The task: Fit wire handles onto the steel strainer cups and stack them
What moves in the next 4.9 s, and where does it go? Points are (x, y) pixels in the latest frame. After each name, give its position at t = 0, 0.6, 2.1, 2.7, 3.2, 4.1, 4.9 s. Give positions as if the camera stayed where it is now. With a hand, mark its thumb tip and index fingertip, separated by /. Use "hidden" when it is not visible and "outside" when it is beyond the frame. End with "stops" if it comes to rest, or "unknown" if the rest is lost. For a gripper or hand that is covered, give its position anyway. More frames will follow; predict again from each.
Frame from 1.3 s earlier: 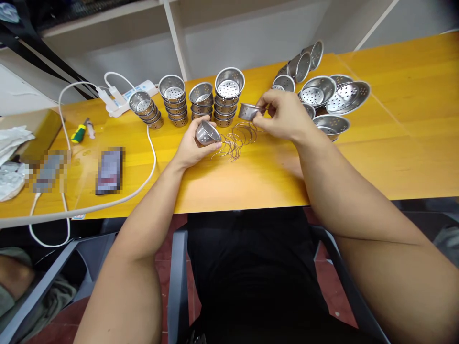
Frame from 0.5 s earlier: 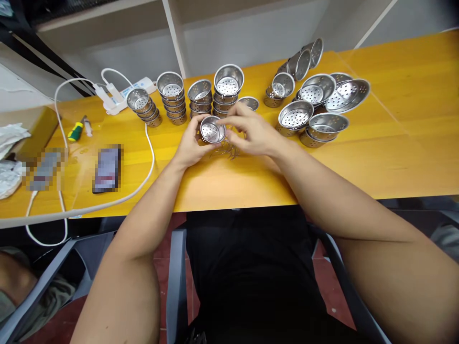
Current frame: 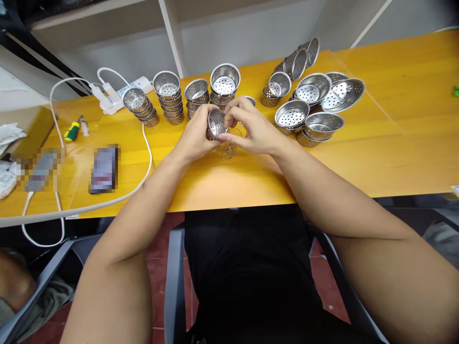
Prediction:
perforated steel strainer cup: (217, 123) (225, 128) hidden (247, 100) stops
perforated steel strainer cup: (279, 85) (279, 85) (279, 85) (279, 85) (279, 84) (242, 65) (218, 124)
perforated steel strainer cup: (273, 93) (273, 93) hidden hidden hidden (223, 82) (208, 129)
left hand: (229, 143)/(219, 114) (235, 141)/(226, 114) (227, 131)/(221, 112) (228, 133)/(226, 127) (228, 136)/(227, 130) (219, 115)/(217, 102) (225, 143)/(220, 122)
right hand: (217, 142)/(221, 130) (221, 141)/(226, 129) (269, 82)/(266, 78) (242, 104)/(248, 93) (262, 107)/(264, 106) (250, 112)/(243, 107) (220, 150)/(231, 138)

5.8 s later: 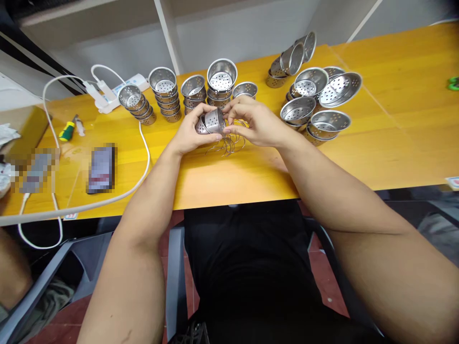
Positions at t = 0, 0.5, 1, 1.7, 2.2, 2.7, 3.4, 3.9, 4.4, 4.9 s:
perforated steel strainer cup: (214, 120) (214, 118) (271, 53) (245, 85) stops
perforated steel strainer cup: (202, 125) (200, 124) (215, 128) (218, 125) (219, 127) (216, 128) (216, 125) (215, 124) (220, 119) (255, 60)
left hand: (220, 144)/(216, 114) (217, 134)/(213, 114) (222, 147)/(217, 114) (223, 146)/(220, 107) (222, 148)/(226, 116) (220, 150)/(226, 118) (223, 146)/(224, 113) (219, 147)/(221, 112) (222, 135)/(215, 113) (226, 134)/(222, 126)
right hand: (222, 136)/(229, 128) (228, 145)/(230, 131) (259, 76)/(262, 80) (231, 115)/(226, 110) (223, 137)/(216, 129) (221, 138)/(213, 132) (220, 139)/(224, 130) (237, 123)/(239, 119) (228, 141)/(227, 127) (249, 82)/(250, 79)

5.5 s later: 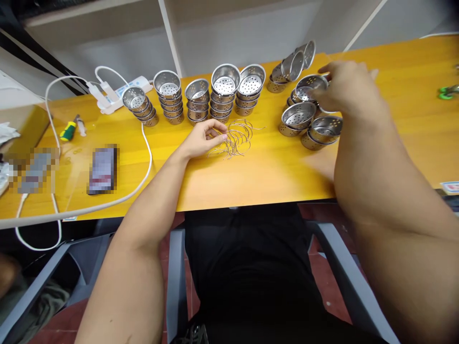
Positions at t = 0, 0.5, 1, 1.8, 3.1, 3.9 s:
perforated steel strainer cup: (311, 88) (274, 104) (231, 124) (223, 128) (225, 122) (256, 71)
perforated steel strainer cup: hidden hidden (218, 132) (210, 131) (210, 125) (215, 131)
left hand: (231, 140)/(226, 132) (231, 139)/(225, 132) (242, 148)/(234, 103) (230, 147)/(220, 126) (228, 129)/(223, 121) (233, 138)/(228, 122)

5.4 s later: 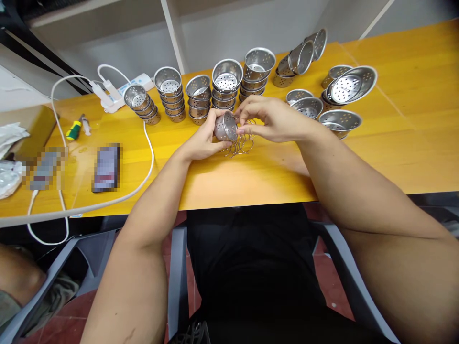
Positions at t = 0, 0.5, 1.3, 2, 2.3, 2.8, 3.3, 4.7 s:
perforated steel strainer cup: (225, 127) (225, 117) (228, 68) stops
perforated steel strainer cup: (308, 108) (308, 108) (308, 108) (236, 122) (228, 121) (228, 119) (223, 115) (196, 88)
perforated steel strainer cup: hidden hidden hidden (226, 124) (219, 123) (218, 121) (215, 123) (172, 143)
perforated steel strainer cup: hidden hidden (280, 111) (280, 111) (280, 111) (280, 111) (280, 111) (273, 117)
left hand: (232, 149)/(229, 115) (228, 135)/(220, 111) (226, 118)/(205, 132) (233, 144)/(236, 116) (227, 140)/(228, 119) (232, 141)/(227, 111) (225, 130)/(219, 114) (229, 165)/(225, 160)
right hand: (238, 136)/(242, 130) (236, 134)/(234, 120) (295, 104)/(291, 93) (235, 141)/(240, 139) (238, 134)/(239, 134) (231, 128)/(221, 123) (242, 140)/(246, 133) (271, 125)/(275, 131)

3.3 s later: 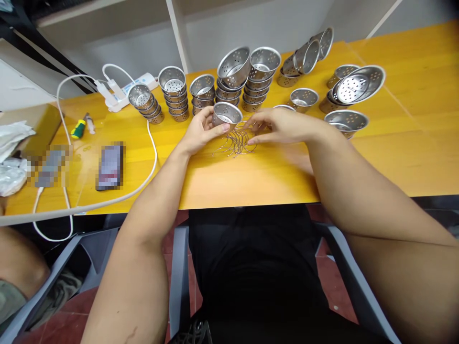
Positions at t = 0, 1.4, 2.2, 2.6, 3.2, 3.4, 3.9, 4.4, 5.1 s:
perforated steel strainer cup: (227, 115) (201, 86) stops
perforated steel strainer cup: (219, 122) (176, 142) (176, 142) (176, 142) (176, 142) (176, 142) (182, 140) (217, 76) (170, 71)
perforated steel strainer cup: (284, 110) (277, 117) (233, 125) (231, 122) (121, 71) (134, 90) stops
left hand: (229, 129)/(223, 113) (233, 165)/(229, 160) (240, 140)/(243, 117) (237, 146)/(237, 113) (143, 81)/(108, 70) (164, 96)/(143, 93) (189, 147)/(182, 130) (210, 113)/(223, 135) (220, 158)/(214, 154)
right hand: (246, 139)/(250, 133) (275, 125)/(279, 131) (238, 144)/(246, 138) (238, 137)/(245, 130) (247, 119)/(251, 120) (239, 130)/(244, 128) (240, 139)/(243, 133) (213, 101)/(214, 110) (219, 125)/(213, 118)

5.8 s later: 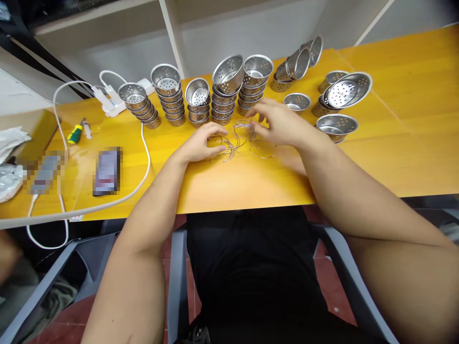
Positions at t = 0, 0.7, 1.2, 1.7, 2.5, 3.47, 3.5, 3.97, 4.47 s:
perforated steel strainer cup: (297, 102) (259, 112) (225, 132) (227, 132) (224, 130) (227, 128) (229, 128) (265, 36) (261, 56)
left hand: (223, 149)/(227, 136) (230, 156)/(231, 125) (229, 153)/(229, 120) (236, 150)/(228, 121) (236, 146)/(226, 120) (233, 148)/(228, 122) (234, 148)/(229, 123) (229, 147)/(226, 135) (227, 146)/(226, 138)
right hand: (249, 125)/(243, 121) (250, 125)/(246, 107) (228, 153)/(225, 146) (226, 140)/(223, 135) (225, 139)/(235, 135) (235, 147)/(232, 139) (236, 148)/(233, 143) (265, 63)/(258, 58) (267, 24)/(278, 34)

